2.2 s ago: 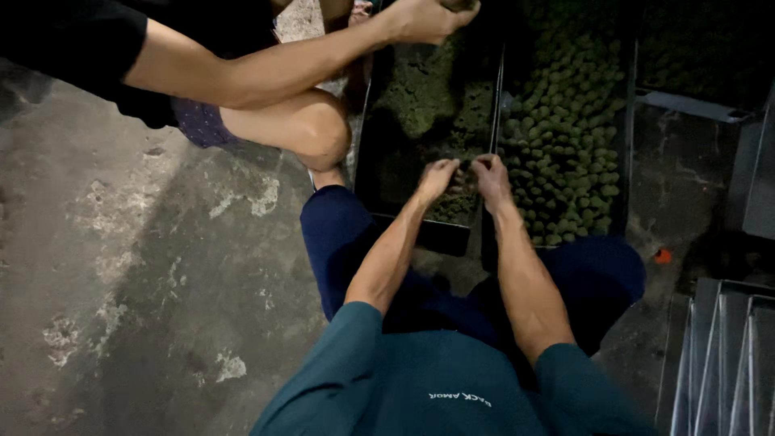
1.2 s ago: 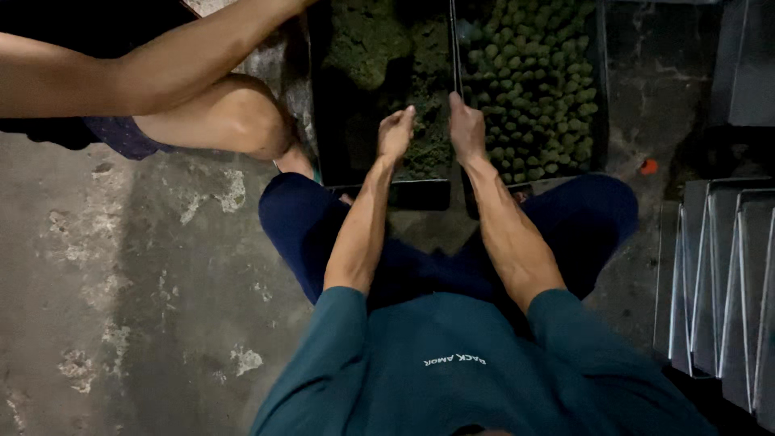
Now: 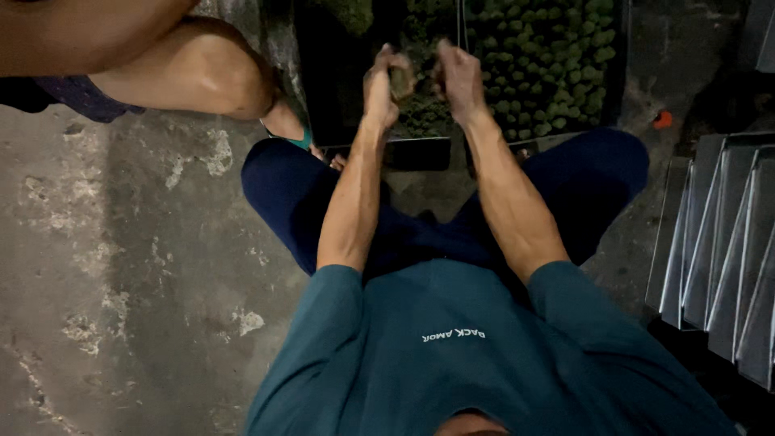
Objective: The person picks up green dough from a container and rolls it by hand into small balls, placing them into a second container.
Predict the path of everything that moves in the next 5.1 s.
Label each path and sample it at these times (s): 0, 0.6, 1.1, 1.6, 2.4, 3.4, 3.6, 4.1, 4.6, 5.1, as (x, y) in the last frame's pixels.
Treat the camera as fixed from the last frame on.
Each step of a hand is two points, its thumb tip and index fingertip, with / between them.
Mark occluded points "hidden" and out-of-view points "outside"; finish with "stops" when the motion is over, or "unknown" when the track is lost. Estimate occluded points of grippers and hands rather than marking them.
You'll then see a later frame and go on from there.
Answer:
green dough ball: (441, 80) (434, 74) (452, 99) hidden hidden hidden hidden hidden hidden hidden
green dough ball: hidden hidden hidden hidden hidden hidden (416, 78) (441, 58) (439, 57) (434, 69)
left hand: (384, 46)/(396, 67) (372, 45)/(389, 58) (400, 47)/(413, 74) (474, 34)/(471, 9) (413, 69)/(408, 47) (401, 58)/(388, 82) (403, 34)/(416, 61) (422, 30)/(410, 61) (420, 59)/(413, 57) (416, 63)/(410, 63)
right hand: (446, 44)/(445, 71) (439, 48)/(435, 65) (457, 68)/(452, 92) (463, 72)/(466, 51) (428, 154)/(428, 153) (417, 100)/(415, 82) (412, 89)/(411, 57) (437, 72)/(441, 66) (440, 67)/(444, 53) (439, 79)/(455, 83)

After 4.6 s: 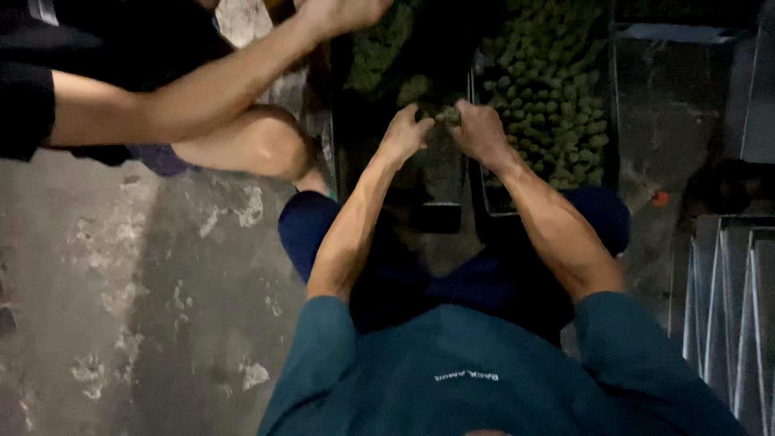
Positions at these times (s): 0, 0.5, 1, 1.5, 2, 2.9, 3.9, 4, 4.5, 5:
green dough ball: (423, 116) (421, 122) (417, 124) (417, 120) (418, 116) (409, 109) (428, 106) (417, 106) (412, 117) (417, 100)
green dough ball: (449, 116) (445, 127) (444, 121) (447, 121) (444, 107) (468, 110) (474, 105) (491, 101) (476, 107) (468, 96)
left hand: (433, 117)/(427, 116) (429, 121)/(423, 122) (431, 116)/(425, 123) (424, 95)/(422, 112) (419, 104)/(422, 111) (401, 82)/(412, 106) (424, 85)/(434, 91) (413, 81)/(426, 93) (406, 98)/(417, 102) (406, 75)/(418, 89)
right hand: (450, 124)/(454, 113) (449, 134)/(463, 138) (443, 125)/(443, 121) (440, 126)/(442, 115) (443, 96)/(444, 96) (477, 70)/(470, 100) (482, 81)/(473, 86) (500, 76)/(483, 93) (481, 85)/(474, 87) (475, 77)/(471, 89)

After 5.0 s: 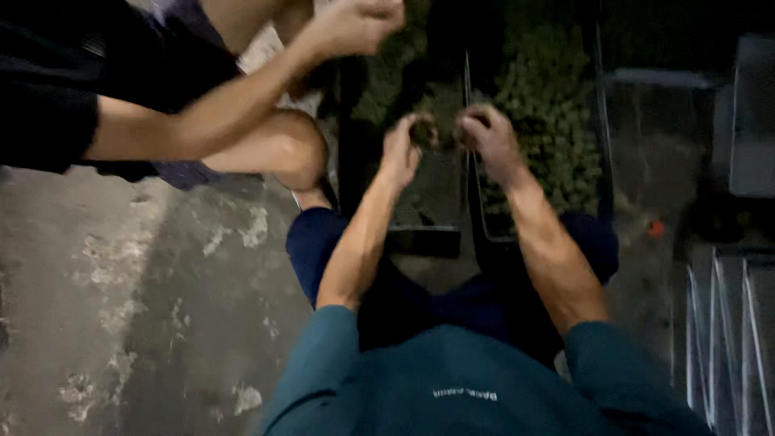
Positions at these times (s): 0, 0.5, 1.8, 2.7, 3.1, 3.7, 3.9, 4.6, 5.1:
green dough ball: (420, 133) (404, 144) (410, 147) hidden hidden hidden hidden hidden hidden
green dough ball: (467, 131) hidden (485, 143) hidden hidden hidden hidden hidden hidden
green dough ball: hidden hidden hidden hidden hidden hidden hidden (410, 183) (426, 177)
left hand: (410, 111)/(421, 124) (392, 121)/(404, 134) (398, 126)/(407, 129) (465, 147)/(461, 143) (429, 137)/(431, 120) (425, 175)/(427, 161) (425, 179)/(427, 164) (403, 162)/(403, 174) (406, 140)/(415, 161)
right hand: (474, 113)/(470, 124) (470, 119)/(471, 147) (492, 129)/(479, 119) (516, 171)/(517, 166) (434, 175)/(438, 163) (429, 247)/(417, 241) (439, 248)/(437, 247) (422, 187)/(413, 176) (424, 171)/(425, 165)

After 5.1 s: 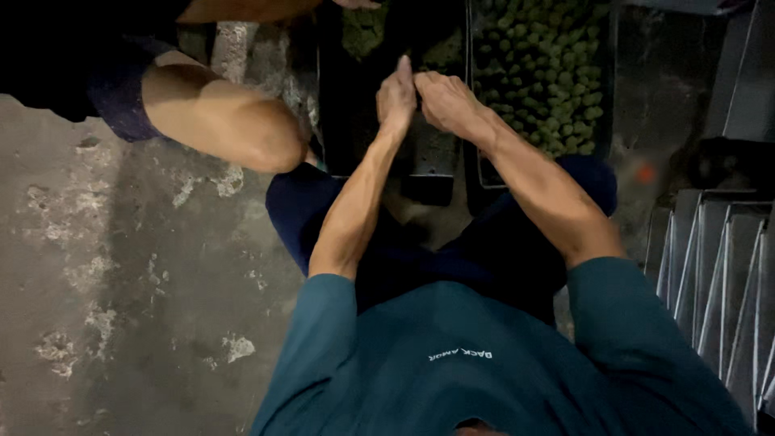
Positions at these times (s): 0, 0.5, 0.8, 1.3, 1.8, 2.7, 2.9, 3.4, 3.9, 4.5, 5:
green dough ball: (427, 103) (447, 95) (438, 97) (440, 87) (446, 85) (439, 86) (438, 86) (447, 77) (447, 79) (446, 82) (454, 82)
left hand: (405, 59)/(414, 85) (424, 80)/(414, 95) (425, 95)/(428, 94) (419, 92)/(422, 93) (419, 68)/(426, 77) (416, 69)/(422, 82) (417, 76)/(419, 80) (403, 61)/(415, 71) (407, 64)/(411, 92) (406, 57)/(417, 80) (398, 52)/(408, 87)
right hand: (425, 96)/(426, 88) (435, 96)/(450, 105) (435, 104)/(443, 90) (433, 95)/(451, 106) (446, 73)/(440, 85) (427, 104)/(433, 99) (438, 89)/(443, 88) (446, 70)/(449, 69) (441, 73)/(451, 87) (449, 57)/(451, 81) (447, 59)/(453, 88)

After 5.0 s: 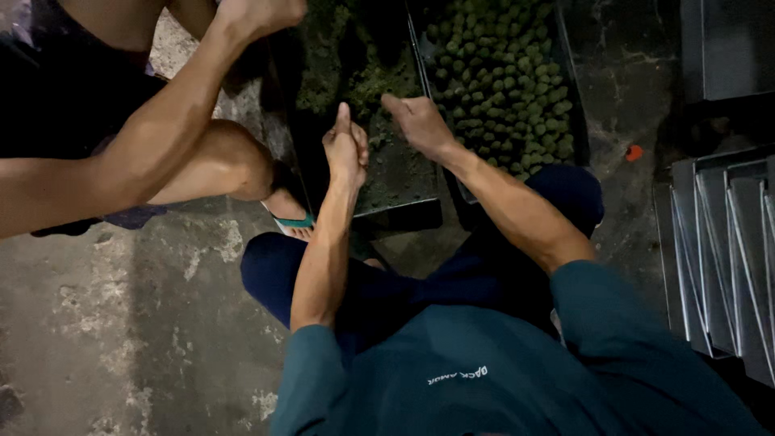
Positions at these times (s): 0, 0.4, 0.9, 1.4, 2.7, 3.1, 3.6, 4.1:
green dough ball: (357, 134) (354, 133) (349, 132) (341, 130) (344, 141) (335, 135) hidden hidden
green dough ball: (395, 124) (401, 123) (399, 122) (399, 120) hidden (410, 110) hidden hidden
left hand: (338, 106)/(356, 134) (330, 111)/(350, 128) (330, 109)/(348, 126) (323, 104)/(343, 116) (319, 103)/(340, 123) (313, 105)/(340, 111) (428, 112)/(433, 116) (383, 182)/(378, 165)
right hand: (384, 104)/(398, 127) (391, 93)/(393, 120) (390, 95)/(390, 117) (391, 98)/(387, 117) (393, 92)/(404, 121) (406, 85)/(394, 101) (469, 120)/(475, 122) (363, 145)/(367, 139)

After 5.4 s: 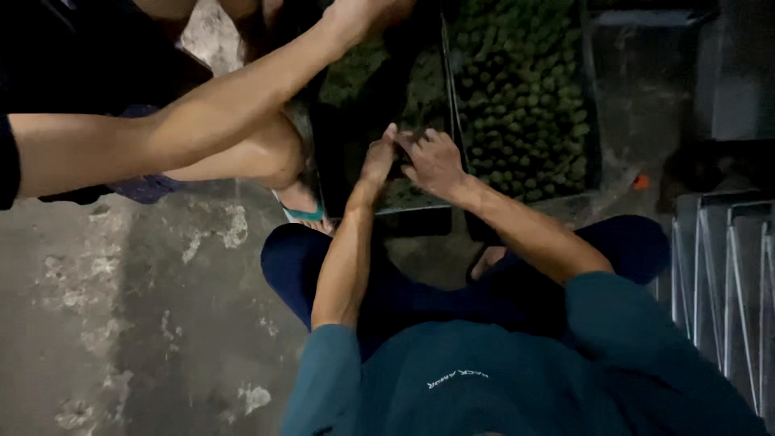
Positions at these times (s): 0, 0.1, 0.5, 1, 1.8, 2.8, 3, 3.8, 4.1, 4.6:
green dough ball: (402, 150) (404, 144) (418, 126) (426, 133) (422, 129) (415, 119) (413, 117) (410, 140) (425, 120) (425, 109)
left hand: (390, 124)/(406, 141) (393, 119)/(410, 131) (406, 111)/(400, 122) (401, 129)/(396, 150) (393, 131)/(402, 139) (391, 119)/(388, 126) (391, 128)/(394, 116) (377, 103)/(389, 112) (380, 106)/(379, 136) (374, 102)/(391, 105)
right hand: (407, 168)/(398, 133) (413, 164)/(404, 126) (421, 141)/(419, 118) (419, 139)/(432, 145) (420, 125)/(419, 129) (418, 121)/(428, 126) (421, 120)/(417, 116) (402, 144)/(405, 135) (413, 125)/(422, 121) (426, 107)/(417, 102)

